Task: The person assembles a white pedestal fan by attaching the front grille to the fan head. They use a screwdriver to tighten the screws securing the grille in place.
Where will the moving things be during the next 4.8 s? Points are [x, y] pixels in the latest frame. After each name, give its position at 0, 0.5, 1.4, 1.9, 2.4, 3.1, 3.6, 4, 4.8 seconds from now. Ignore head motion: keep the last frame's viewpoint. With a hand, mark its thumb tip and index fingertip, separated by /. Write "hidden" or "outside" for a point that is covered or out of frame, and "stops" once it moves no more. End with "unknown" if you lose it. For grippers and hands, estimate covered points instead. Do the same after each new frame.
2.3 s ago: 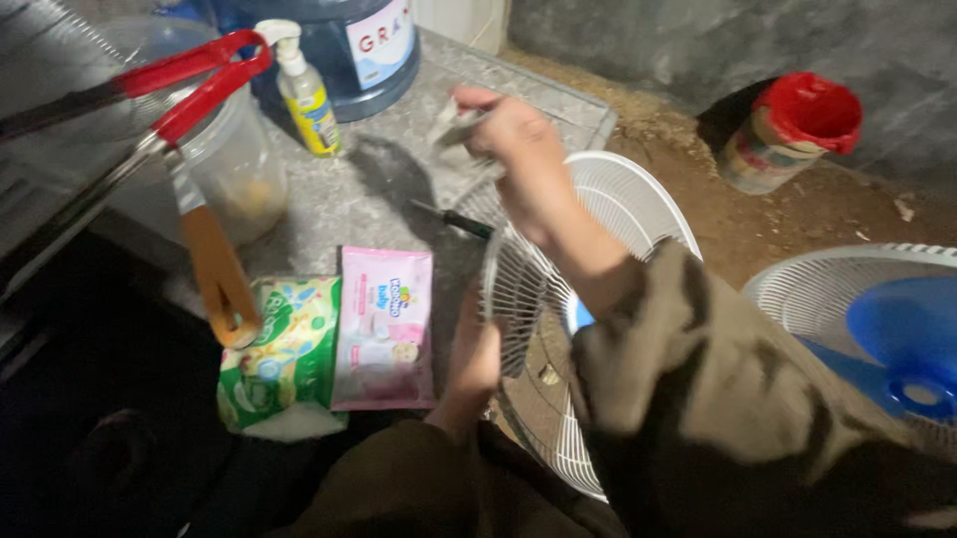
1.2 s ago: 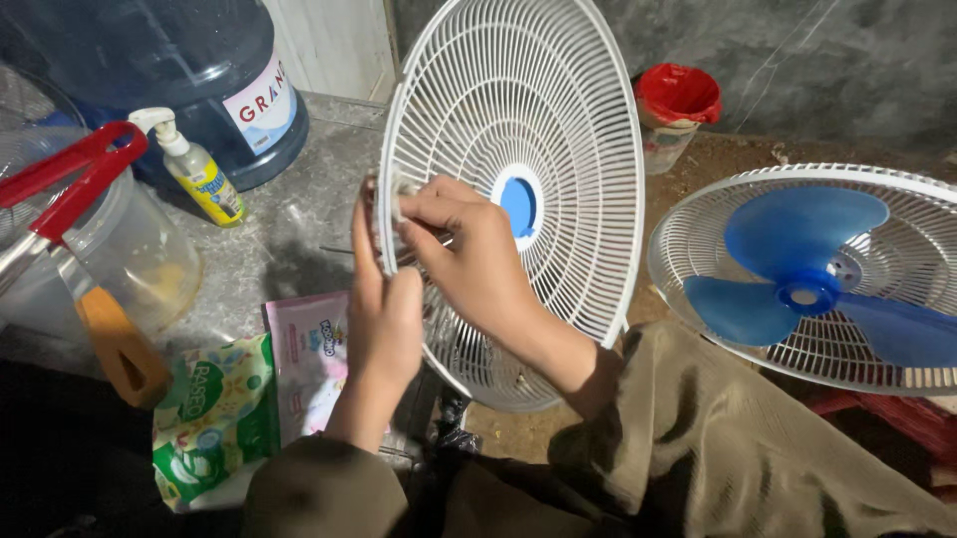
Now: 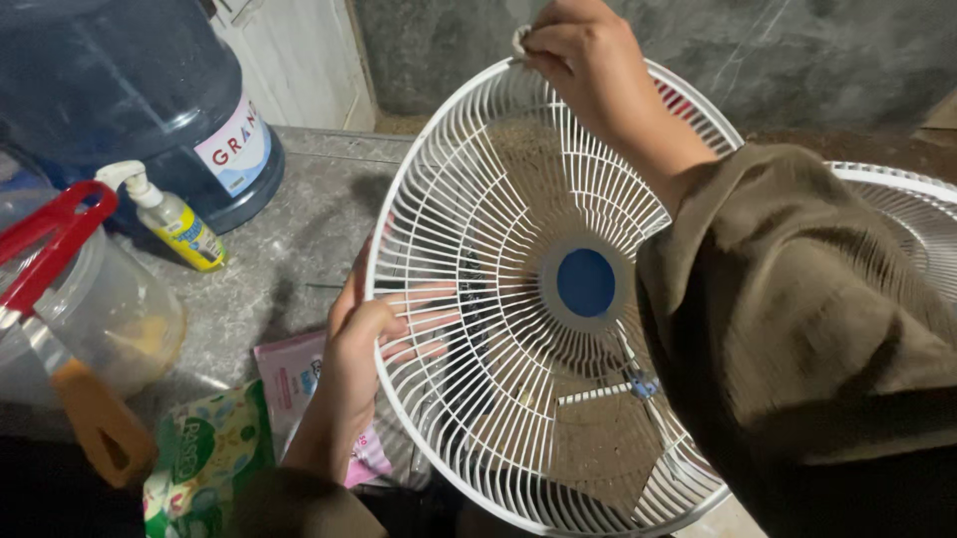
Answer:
white front fan grille with blue hub: [580, 287] [551, 280] [604, 204] [620, 147] [572, 91] [522, 85] [395, 125] [379, 127] [588, 213]
crumpled dirty wet wipe: [522, 42] [712, 108] [811, 271] [795, 274] [674, 282] [501, 359] hidden hidden hidden
left hand: [392, 315]/[394, 229] [356, 339]/[366, 289] [402, 241]/[369, 164] [423, 195]/[375, 127] [439, 201]/[388, 173] [427, 196]/[375, 178] [320, 240]/[264, 221] [313, 231]/[258, 218] [376, 318]/[367, 264]
right hand: [534, 59]/[537, 45] [705, 118]/[729, 119] [796, 277]/[797, 285] [775, 286]/[770, 288] [674, 269]/[667, 276] [503, 376]/[497, 382] [464, 263]/[458, 242] [457, 304]/[439, 284] [800, 327]/[768, 310]

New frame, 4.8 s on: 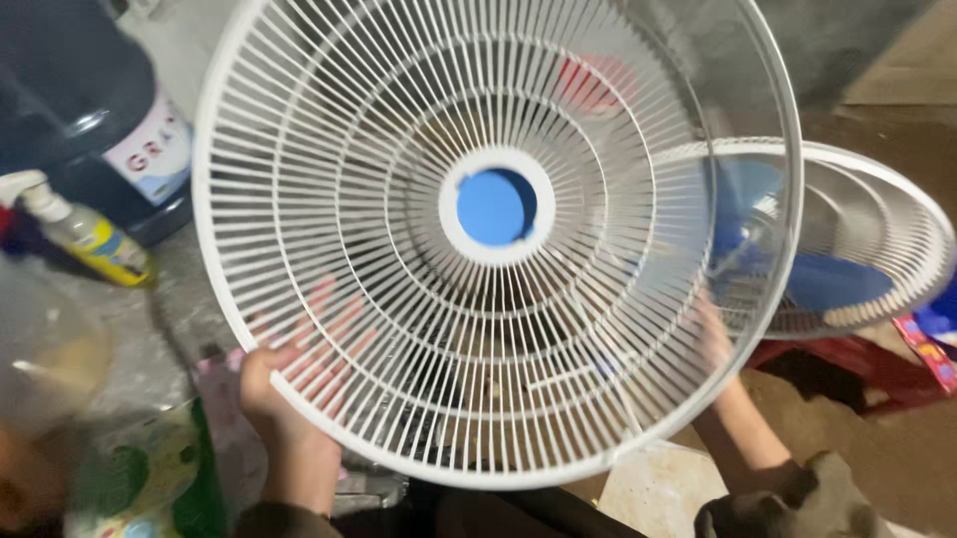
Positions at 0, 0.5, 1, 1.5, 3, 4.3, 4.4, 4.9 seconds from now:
white front fan grille with blue hub: [498, 206] [603, 270] [588, 430] [560, 343] [610, 214] [541, 309] [542, 295] [558, 284]
black-handled screwdriver: hidden outside [634, 365] [757, 389] [796, 232] [645, 305] [645, 287] [637, 282]
left hand: [289, 355]/[273, 297] [385, 355]/[395, 332] [569, 256]/[578, 280] [519, 271]/[539, 306] [639, 148]/[592, 171] [528, 260]/[504, 285] [533, 253]/[509, 278] [529, 240]/[511, 269]
right hand: [706, 281]/[678, 269] [900, 306]/[889, 273] [602, 381]/[641, 358] [728, 389]/[712, 392] [785, 240]/[771, 230] [658, 310]/[644, 281] [662, 291]/[647, 263] [650, 280]/[646, 264]

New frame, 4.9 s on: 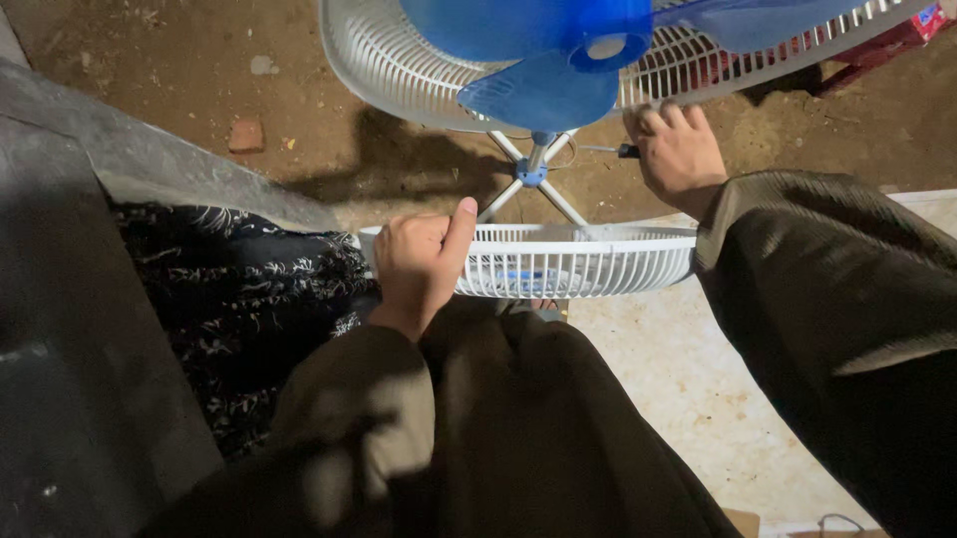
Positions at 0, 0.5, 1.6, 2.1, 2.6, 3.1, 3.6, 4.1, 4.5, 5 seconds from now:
white front fan grille with blue hub: [531, 260] [527, 257] [585, 223] [601, 215] [604, 233] [595, 222] [588, 216] [591, 211] [593, 201] [590, 183]
black-handled screwdriver: [622, 151] [639, 146] [849, 190] [872, 207] [864, 213] [880, 198] [879, 198] [864, 186] [862, 183] [860, 158]
left hand: [469, 205]/[456, 248] [469, 194]/[463, 240] [475, 143]/[461, 209] [480, 155]/[466, 170] [472, 192]/[453, 224] [442, 177]/[438, 219] [425, 168]/[432, 205] [408, 163]/[413, 204] [406, 150]/[412, 191] [404, 131]/[410, 169]
right hand: [640, 146]/[630, 119] [667, 151]/[667, 106] [820, 185]/[803, 165] [840, 203]/[815, 179] [823, 213]/[809, 182] [830, 200]/[815, 167] [831, 198]/[811, 172] [824, 189]/[801, 157] [822, 186]/[805, 149] [817, 164]/[805, 130]

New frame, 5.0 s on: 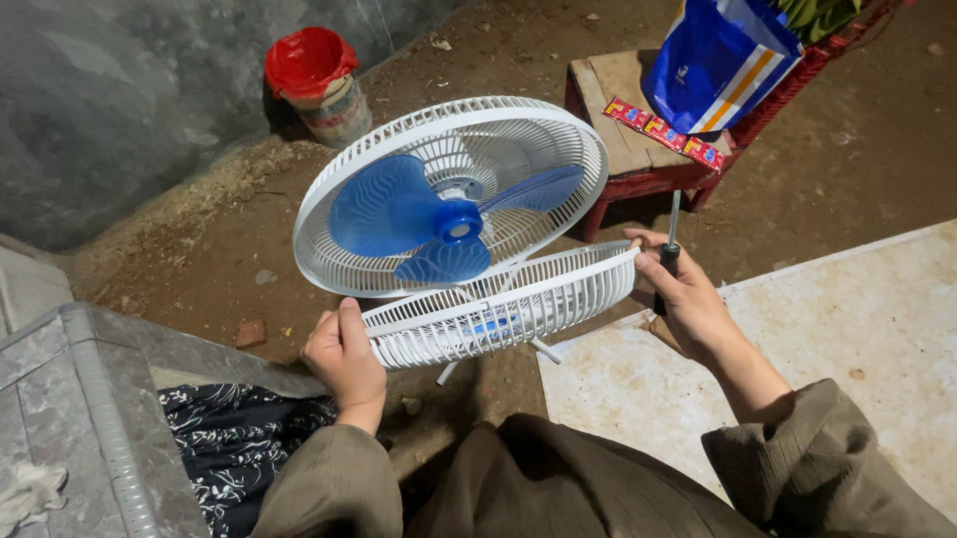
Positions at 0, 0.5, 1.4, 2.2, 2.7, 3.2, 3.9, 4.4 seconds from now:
white front fan grille with blue hub: [493, 308] [477, 330] [479, 320] [480, 310] [486, 298] [473, 278] [476, 276] [476, 264]
black-handled screwdriver: [670, 250] [651, 268] [659, 254] [645, 235] [670, 237] [672, 227] [668, 228] [668, 214]
left hand: [349, 302]/[359, 328] [331, 334]/[344, 355] [333, 323]/[349, 346] [334, 318]/[352, 343] [323, 304]/[349, 298] [297, 294]/[350, 273] [299, 285]/[316, 256] [302, 283]/[319, 256]
right hand: [644, 260]/[631, 240] [626, 278]/[611, 254] [632, 262]/[617, 242] [621, 244]/[606, 227] [640, 238]/[632, 223] [646, 228]/[633, 222] [645, 226]/[638, 222] [647, 209]/[638, 204]

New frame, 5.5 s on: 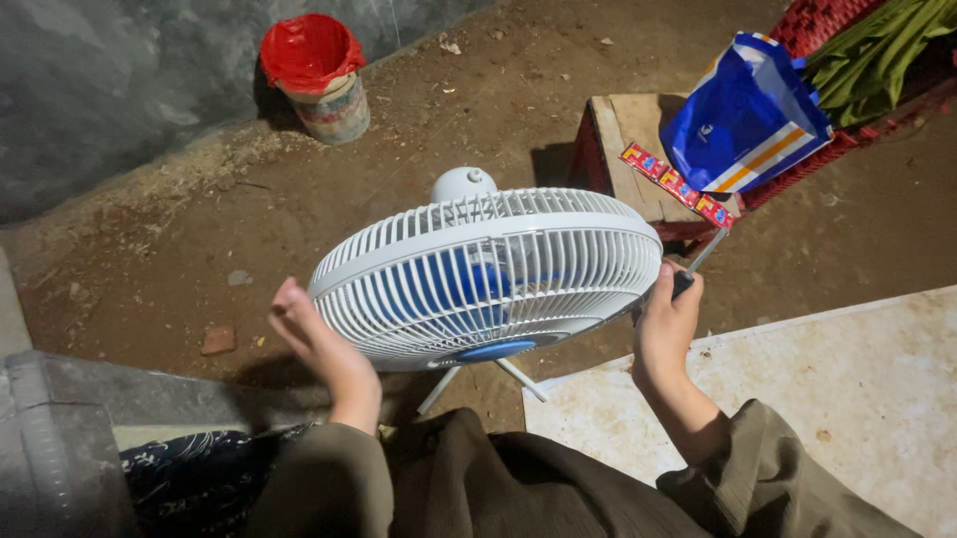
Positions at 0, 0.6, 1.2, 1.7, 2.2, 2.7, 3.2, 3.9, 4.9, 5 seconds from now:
black-handled screwdriver: [688, 273] [682, 269] [674, 265] [680, 267] [676, 254] [676, 256] [691, 265] [575, 259] [537, 287] [537, 287]
left hand: [290, 300]/[298, 281] [306, 294]/[313, 266] [296, 301]/[293, 272] [301, 298]/[303, 265] [463, 312]/[378, 231] [475, 337]/[440, 239] [476, 334]/[444, 242] [472, 334]/[442, 244] [477, 337]/[439, 249] [482, 334]/[431, 240]
right hand: [666, 269]/[663, 268] [662, 267]/[657, 268] [655, 259]/[656, 257] [661, 266]/[655, 267] [654, 251]/[656, 252] [658, 251]/[656, 252] [670, 254]/[665, 243] [564, 269]/[592, 267] [552, 282]/[537, 295] [554, 281]/[536, 295]

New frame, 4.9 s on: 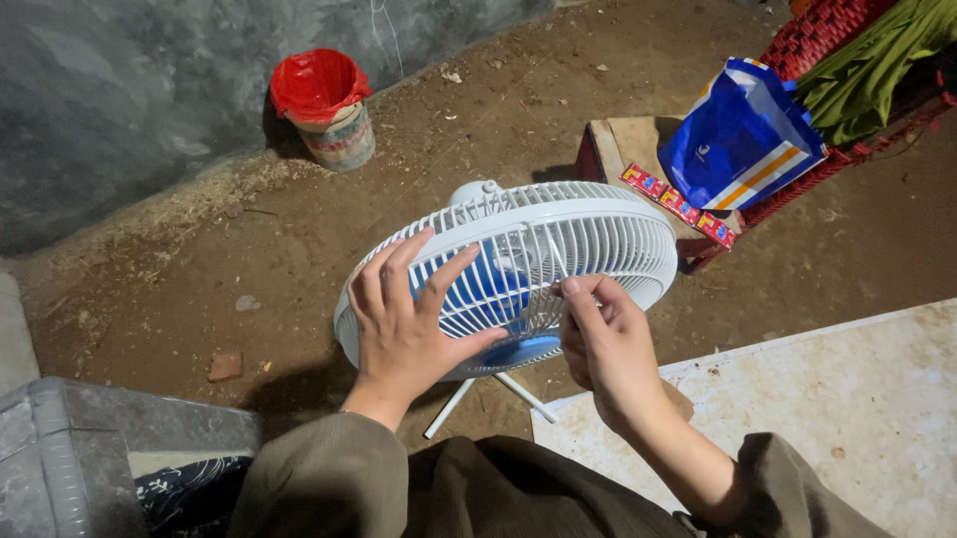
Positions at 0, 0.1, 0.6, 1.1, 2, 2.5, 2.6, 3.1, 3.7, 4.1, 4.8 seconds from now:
left hand: [500, 339]/[467, 250] [506, 335]/[459, 242] [521, 291]/[478, 217] [526, 292]/[497, 208] [523, 311]/[496, 216] [526, 309]/[495, 217] [525, 314]/[492, 219] [528, 319]/[501, 198] [530, 309]/[502, 207] [534, 307]/[506, 210] [527, 299]/[507, 207]

